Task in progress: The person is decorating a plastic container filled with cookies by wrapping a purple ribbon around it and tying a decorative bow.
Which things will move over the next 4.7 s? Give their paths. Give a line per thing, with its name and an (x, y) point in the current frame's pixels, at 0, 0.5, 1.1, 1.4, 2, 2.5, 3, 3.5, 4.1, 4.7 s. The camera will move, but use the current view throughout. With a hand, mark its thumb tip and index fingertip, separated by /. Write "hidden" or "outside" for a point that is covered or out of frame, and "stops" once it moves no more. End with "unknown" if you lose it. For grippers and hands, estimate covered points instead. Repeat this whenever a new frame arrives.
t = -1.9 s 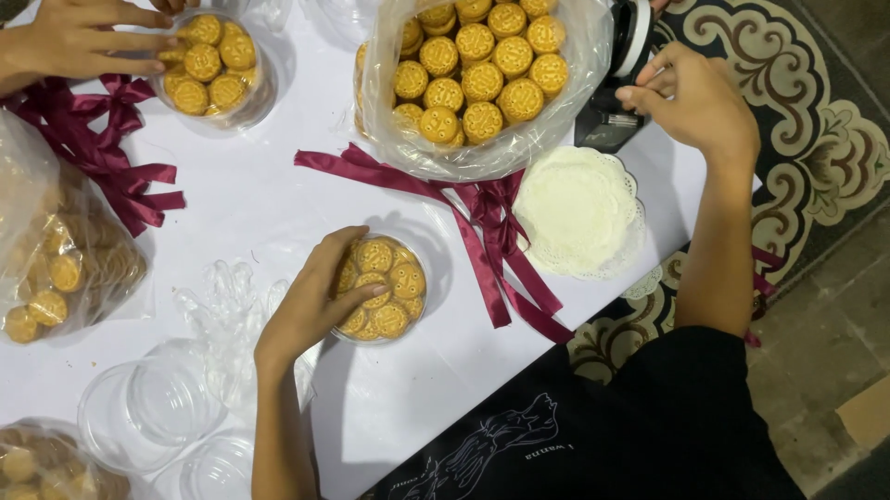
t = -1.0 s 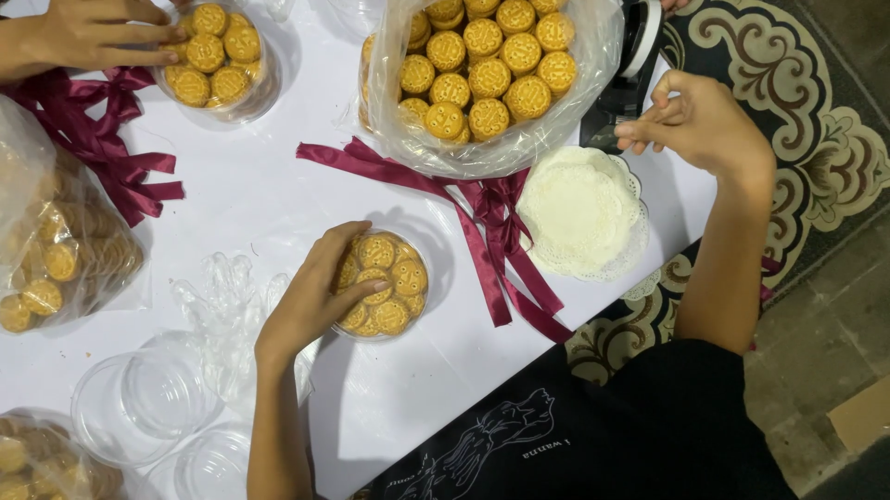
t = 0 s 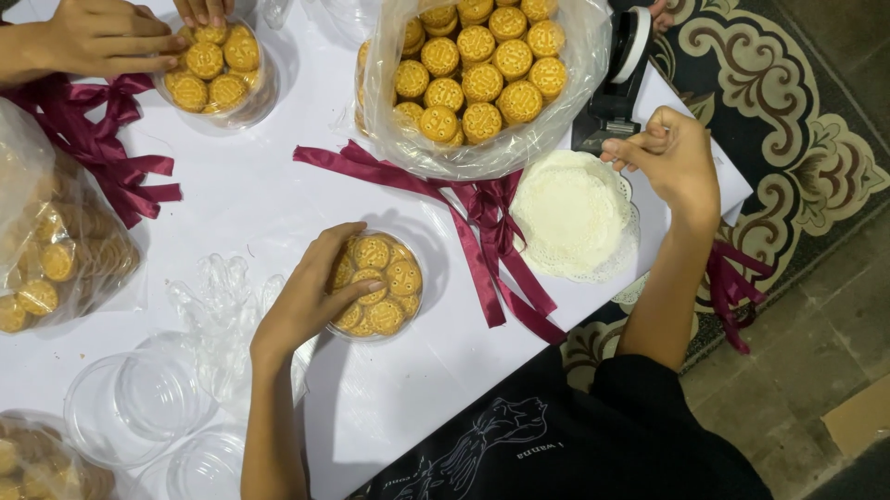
piece of clear tape: (613, 140) (609, 140) (627, 143) (444, 197) (291, 213) (300, 221) (302, 220) (304, 231) (316, 245) (324, 252)
left hand: (381, 287)/(364, 227) (378, 288)/(361, 227) (373, 287)/(359, 231) (369, 294)/(339, 237) (315, 249)/(306, 234) (306, 242)/(304, 245) (308, 249)/(312, 249) (304, 242)/(305, 247) (309, 253)/(308, 254) (312, 262)/(317, 260)
right hand: (605, 147)/(650, 142) (599, 145)/(647, 142) (626, 139)/(650, 138) (458, 208)/(439, 186) (300, 206)/(282, 208) (314, 213)/(305, 218) (318, 213)/(304, 220) (332, 249)/(307, 221) (329, 244)/(323, 240) (341, 247)/(335, 249)

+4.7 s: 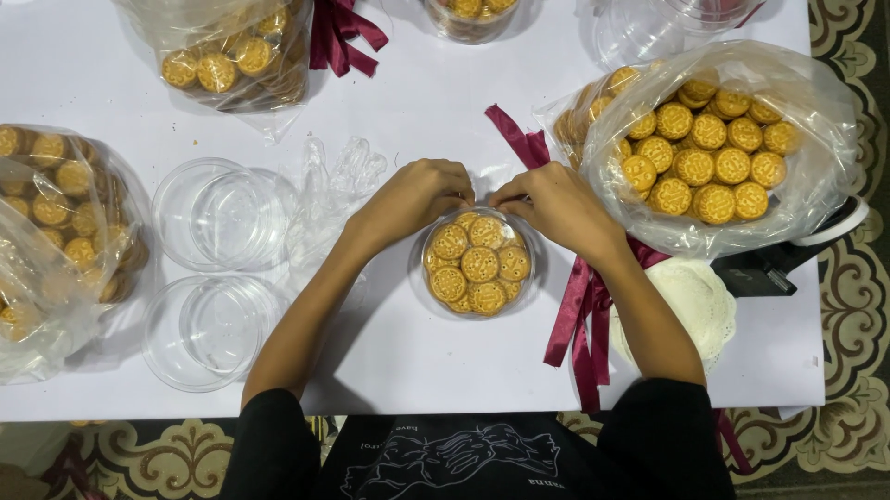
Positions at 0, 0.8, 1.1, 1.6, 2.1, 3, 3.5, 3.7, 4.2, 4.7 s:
left hand: (464, 205)/(469, 206) (463, 211)/(467, 212) (456, 211)/(463, 212) (479, 242)/(476, 210) (475, 240)/(468, 207) (464, 280)/(439, 225) (464, 270)/(471, 204) (478, 268)/(481, 201) (458, 265)/(443, 230) (485, 266)/(475, 205)
right hand: (502, 211)/(493, 208) (504, 213)/(489, 208) (510, 212)/(492, 209) (505, 236)/(500, 211) (504, 275)/(508, 212) (479, 230)/(479, 176) (574, 169)/(552, 148) (636, 139)/(613, 127) (871, 163)/(850, 148) (850, 263)/(842, 268)

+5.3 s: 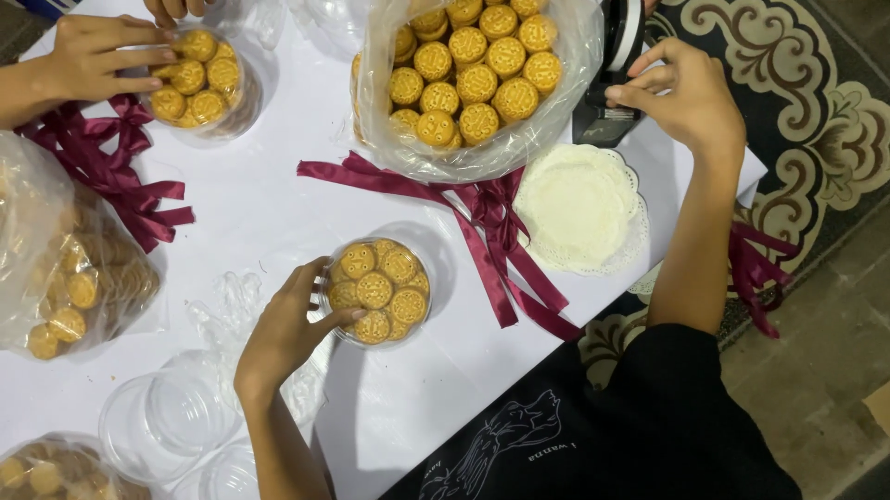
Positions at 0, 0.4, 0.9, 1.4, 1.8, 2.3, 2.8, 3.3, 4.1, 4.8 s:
piece of clear tape: hidden hidden (617, 121) (609, 126) (609, 138) (395, 196) (261, 246) (278, 248) (307, 267) (310, 272)
left hand: (361, 311)/(335, 263) (360, 311)/(334, 262) (357, 310)/(333, 261) (355, 309)/(329, 263) (353, 311)/(323, 260) (297, 275)/(284, 240) (285, 278)/(278, 262) (290, 272)/(292, 272) (308, 287)/(308, 275) (309, 289)/(313, 277)
right hand: (610, 89)/(636, 79) (621, 85)/(654, 77) (615, 132)/(658, 128) (604, 133)/(651, 132) (601, 150)/(638, 132) (423, 208)/(384, 179) (281, 237)/(253, 238) (288, 248)/(275, 245) (316, 259)/(314, 259) (314, 264)/(319, 268)

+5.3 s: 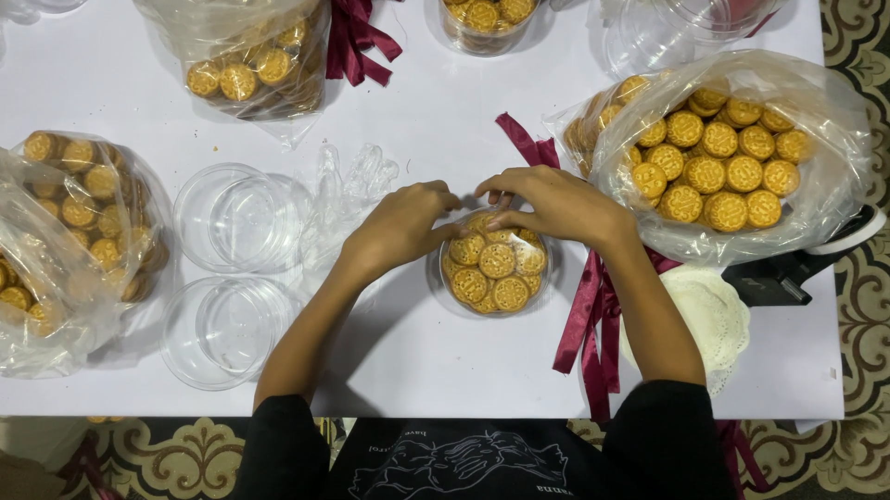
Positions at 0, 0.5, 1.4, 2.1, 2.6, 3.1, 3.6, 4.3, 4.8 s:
round clear plastic container of cookies: (494, 261) (493, 261) (493, 261) (482, 247) (477, 217) stops
purple satin ribbon: (591, 254) (591, 254) (591, 254) (591, 254) (591, 254) (581, 225) (612, 224) (497, 284) (476, 284)
left hand: (459, 234)/(461, 215) (463, 241)/(461, 219) (441, 316)/(479, 199) (443, 321)/(486, 187) (446, 286)/(488, 163) (472, 282)/(494, 169) (520, 245)/(541, 170) (471, 298)/(479, 275) (399, 296)/(406, 281)
right hand: (487, 228)/(483, 204) (494, 231)/(494, 211) (493, 265)/(489, 203) (516, 306)/(492, 198) (544, 236)/(540, 174) (592, 250)/(586, 236) (613, 233)/(613, 218) (533, 284)/(523, 284) (545, 288)/(534, 282)

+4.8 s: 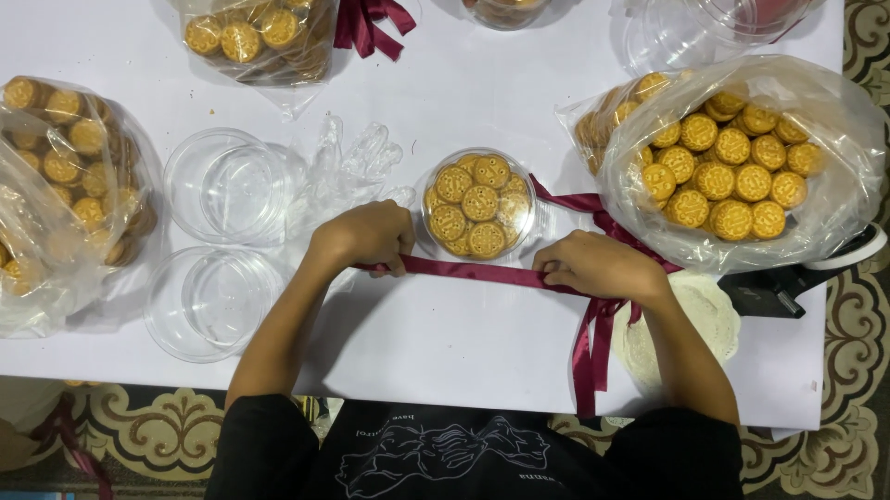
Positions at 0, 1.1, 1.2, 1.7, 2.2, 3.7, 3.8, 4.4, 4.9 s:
round clear plastic container of cookies: (478, 204) (478, 204) (478, 204) (478, 200) (483, 229) (474, 259) stops
purple satin ribbon: (476, 272) (466, 267) (466, 267) (466, 267) (466, 267) (466, 267) (466, 267) (408, 264) (538, 267)
left hand: (395, 278)/(403, 264) (416, 262)/(428, 144) (425, 263)/(440, 137) (451, 268)/(455, 146) (445, 298)/(461, 178) (423, 305)/(443, 210) (411, 291)/(428, 217) (391, 268)/(383, 254) (409, 262)/(408, 260)
right hand: (544, 281)/(533, 274) (522, 269)/(530, 178) (506, 273)/(532, 156) (492, 257)/(518, 154) (505, 292)/(524, 181) (523, 313)/(522, 214) (541, 299)/(534, 234) (565, 285)/(572, 274) (568, 252)/(540, 270)

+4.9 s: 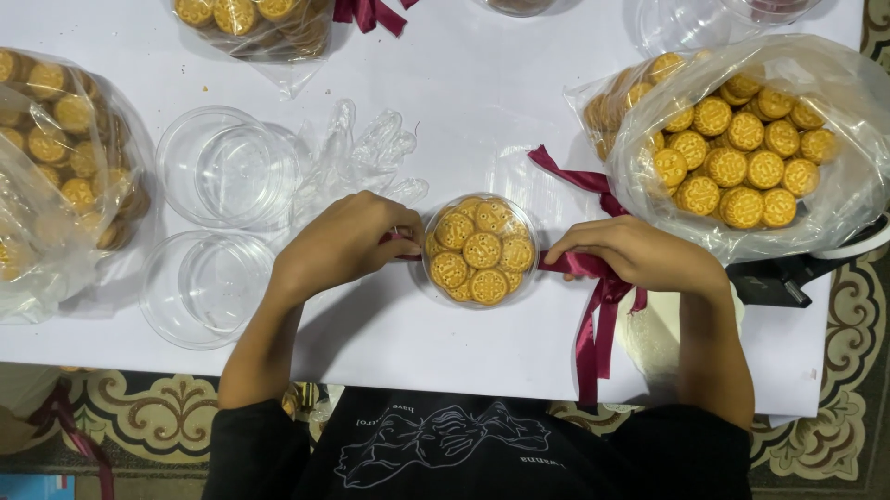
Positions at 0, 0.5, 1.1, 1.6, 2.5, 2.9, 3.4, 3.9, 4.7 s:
purple satin ribbon: (548, 261) (443, 246) (478, 260) stops
left hand: (414, 254)/(412, 252) (437, 272)/(460, 240) (478, 262)/(483, 252) (480, 265)/(483, 256) (481, 265)/(484, 255) (483, 265)/(484, 255) (487, 268)/(488, 251) (485, 268)/(487, 248) (478, 268)/(483, 258)
right hand: (576, 245)/(547, 262) (537, 260)/(524, 264) (503, 255)/(499, 250) (496, 252)/(494, 247) (489, 258)/(484, 247) (491, 257)/(493, 245) (496, 247)/(499, 239) (562, 289)/(566, 250) (553, 259)/(538, 260)

